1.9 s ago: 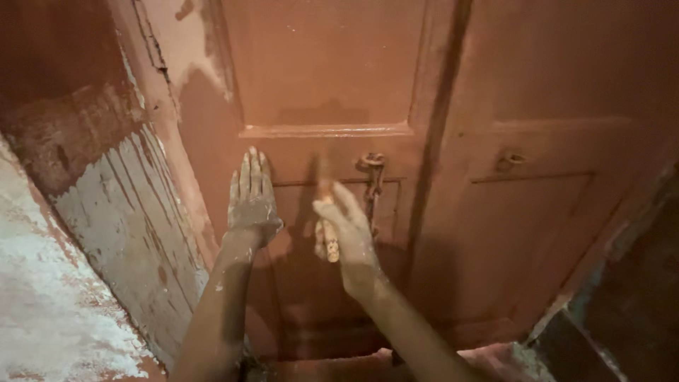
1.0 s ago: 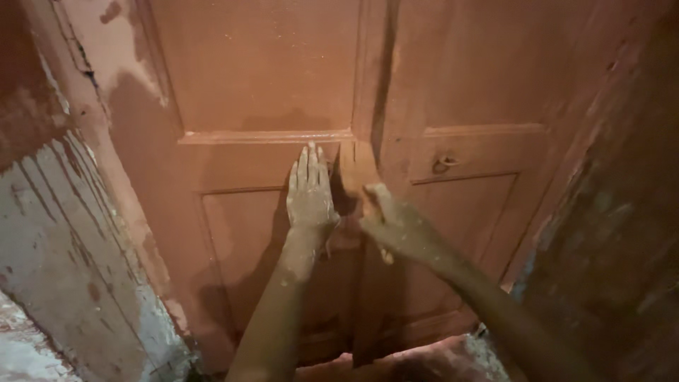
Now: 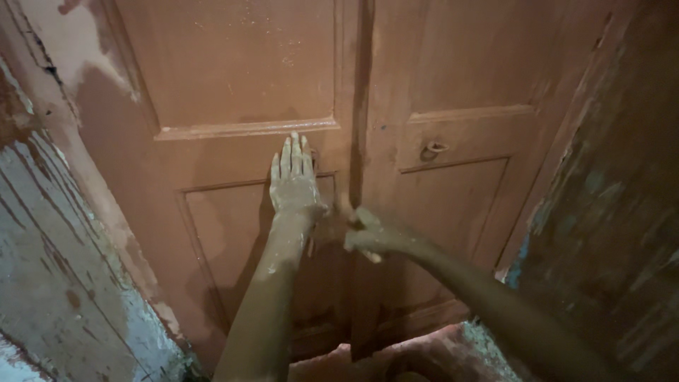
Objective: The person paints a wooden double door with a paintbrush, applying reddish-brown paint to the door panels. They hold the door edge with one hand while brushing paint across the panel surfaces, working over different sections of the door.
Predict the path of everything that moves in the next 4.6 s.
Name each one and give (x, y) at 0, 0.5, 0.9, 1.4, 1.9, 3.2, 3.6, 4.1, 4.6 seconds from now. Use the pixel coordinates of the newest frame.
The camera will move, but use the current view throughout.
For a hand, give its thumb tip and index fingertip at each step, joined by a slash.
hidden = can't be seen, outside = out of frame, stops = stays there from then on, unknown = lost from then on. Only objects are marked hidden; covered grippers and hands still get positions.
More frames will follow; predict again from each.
wide wooden paintbrush: (349, 218) (342, 166) (357, 121) (347, 245) (360, 130) (352, 230) (360, 129) (350, 200) (357, 176)
left hand: (325, 206)/(301, 134) (310, 192)/(303, 139) (320, 210)/(302, 145) (322, 208)/(302, 139) (310, 199)/(304, 143) (313, 206)/(307, 144) (313, 202)/(308, 143) (323, 211)/(306, 148) (323, 209)/(308, 146)
right hand: (349, 244)/(354, 226) (346, 188)/(356, 151) (366, 159)/(377, 122) (352, 253)/(343, 248) (364, 138)/(361, 138) (361, 225)/(368, 237) (370, 149)/(366, 167) (352, 207)/(359, 217) (351, 206)/(352, 206)

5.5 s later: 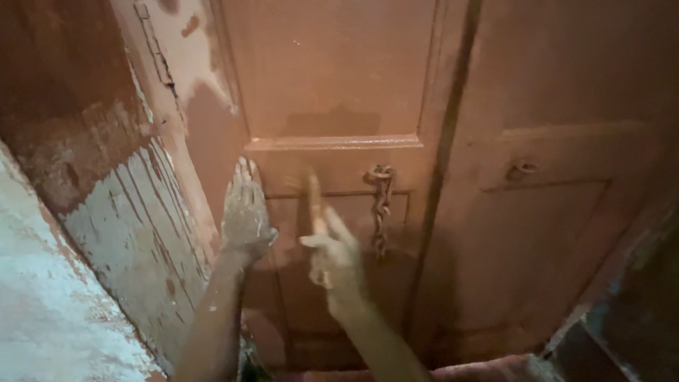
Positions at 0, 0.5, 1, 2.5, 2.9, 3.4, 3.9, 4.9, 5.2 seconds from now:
wide wooden paintbrush: (317, 218) (301, 223) (338, 225) (326, 210) (296, 230) (364, 227) (339, 225) (374, 249) (344, 260)
left hand: (278, 228)/(250, 164) (273, 230)/(254, 168) (281, 228)/(254, 166) (279, 234)/(251, 167) (264, 224)/(252, 163) (273, 231)/(253, 165) (274, 237)/(254, 170) (288, 232)/(256, 171) (313, 241)/(274, 213)
right hand: (308, 241)/(321, 208) (283, 243)/(310, 210) (325, 244)/(348, 212) (316, 226)/(332, 201) (286, 247)/(308, 213) (341, 251)/(372, 229) (327, 247)/(350, 216) (359, 270)/(377, 245) (336, 278)/(350, 247)

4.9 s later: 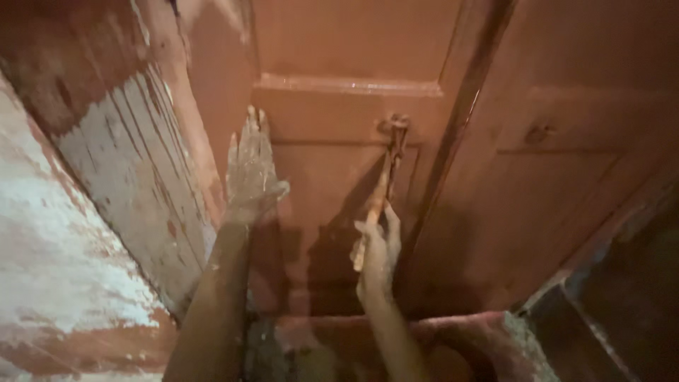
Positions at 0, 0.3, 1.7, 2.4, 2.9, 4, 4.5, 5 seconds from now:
wide wooden paintbrush: (376, 207) (346, 216) (361, 204) (345, 196) (311, 197) (336, 195) (300, 197) (334, 197)
left hand: (288, 184)/(258, 117) (313, 196)/(275, 164) (294, 188)/(281, 163) (342, 201)/(351, 209) (324, 194)/(328, 207) (343, 199)/(340, 201) (309, 199)/(314, 210) (344, 196)/(347, 202)
right hand: (360, 226)/(379, 203) (337, 233)/(352, 204) (341, 216)/(371, 194) (341, 219)/(354, 201) (356, 204)/(362, 158) (382, 214)/(367, 169) (371, 215)/(366, 172) (379, 146)/(416, 137)

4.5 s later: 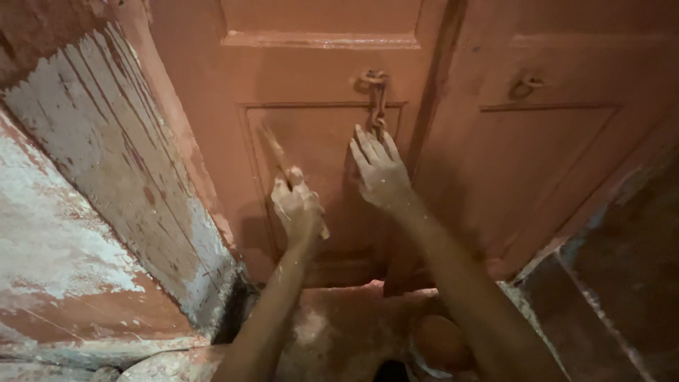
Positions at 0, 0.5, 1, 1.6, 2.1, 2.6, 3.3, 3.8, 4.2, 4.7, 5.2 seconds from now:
wide wooden paintbrush: (286, 168) (321, 167) (327, 166) (359, 160) (274, 153) (342, 159) (338, 157) (252, 163) (342, 162) (278, 157) (298, 162)
painted door latch chain: (378, 120) (373, 138) (373, 136) (374, 130) (372, 144) stops
left hand: (295, 170)/(302, 181) (330, 166)/(335, 172) (337, 165)/(342, 176) (361, 157)/(356, 155) (295, 167)/(290, 171) (343, 159)/(348, 165) (340, 160)/(342, 168) (271, 165)/(267, 168) (342, 166)/(351, 166) (289, 152)/(293, 159) (304, 155)/(307, 171)
right hand: (362, 186)/(355, 142) (366, 113)/(405, 104) (364, 111)/(383, 108) (373, 114)/(394, 103) (368, 116)/(384, 94) (373, 113)/(393, 100) (369, 116)/(390, 102) stops

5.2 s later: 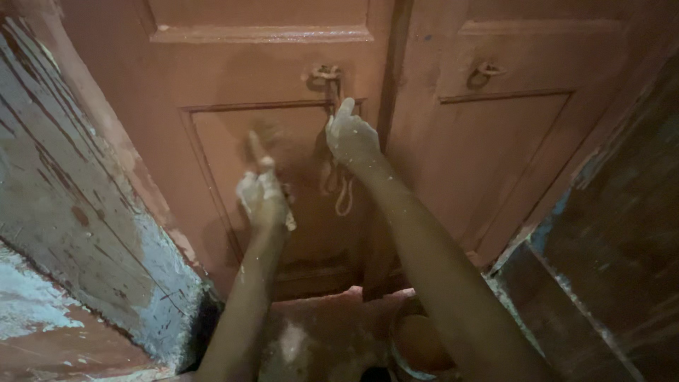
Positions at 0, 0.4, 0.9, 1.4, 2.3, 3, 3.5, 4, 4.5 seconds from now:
wide wooden paintbrush: (261, 168) (270, 170) (244, 176) (316, 176) (305, 165) (316, 167) (214, 168) (307, 166) (268, 139)
left hand: (267, 160)/(272, 177) (282, 165)/(284, 174) (254, 179)/(259, 182) (316, 179)/(317, 183) (303, 165)/(310, 171) (310, 173)/(319, 171) (224, 167)/(229, 171) (304, 174)/(306, 174) (283, 176)/(262, 145)

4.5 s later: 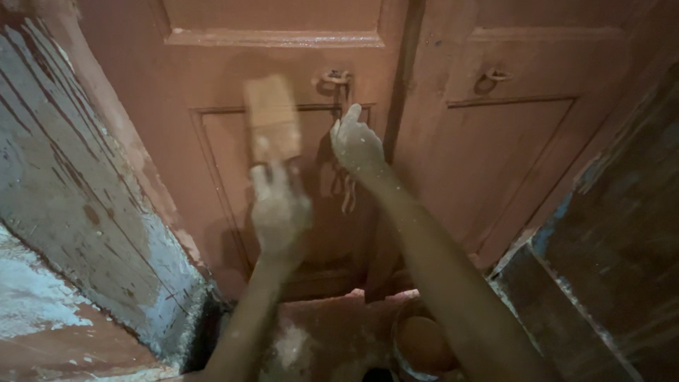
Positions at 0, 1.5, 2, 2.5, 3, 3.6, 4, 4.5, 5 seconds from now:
wide wooden paintbrush: (275, 140) (302, 173) (308, 198) (296, 208) (289, 184) (292, 117) (304, 155) (286, 139) (308, 160)
left hand: (289, 177)/(268, 146) (316, 191)/(305, 181) (316, 221)/(300, 199) (301, 229)/(291, 223) (296, 194)/(283, 193) (306, 146)/(280, 145) (313, 190)/(281, 171) (304, 168)/(292, 158) (317, 161)/(300, 164)
right hand: (335, 119)/(360, 102) (335, 124)/(355, 113) (335, 124)/(357, 111) (336, 125)/(354, 116) (336, 123)/(353, 118) (334, 127)/(351, 108) (337, 125)/(355, 112) (335, 125)/(352, 118) (335, 127)/(354, 118)

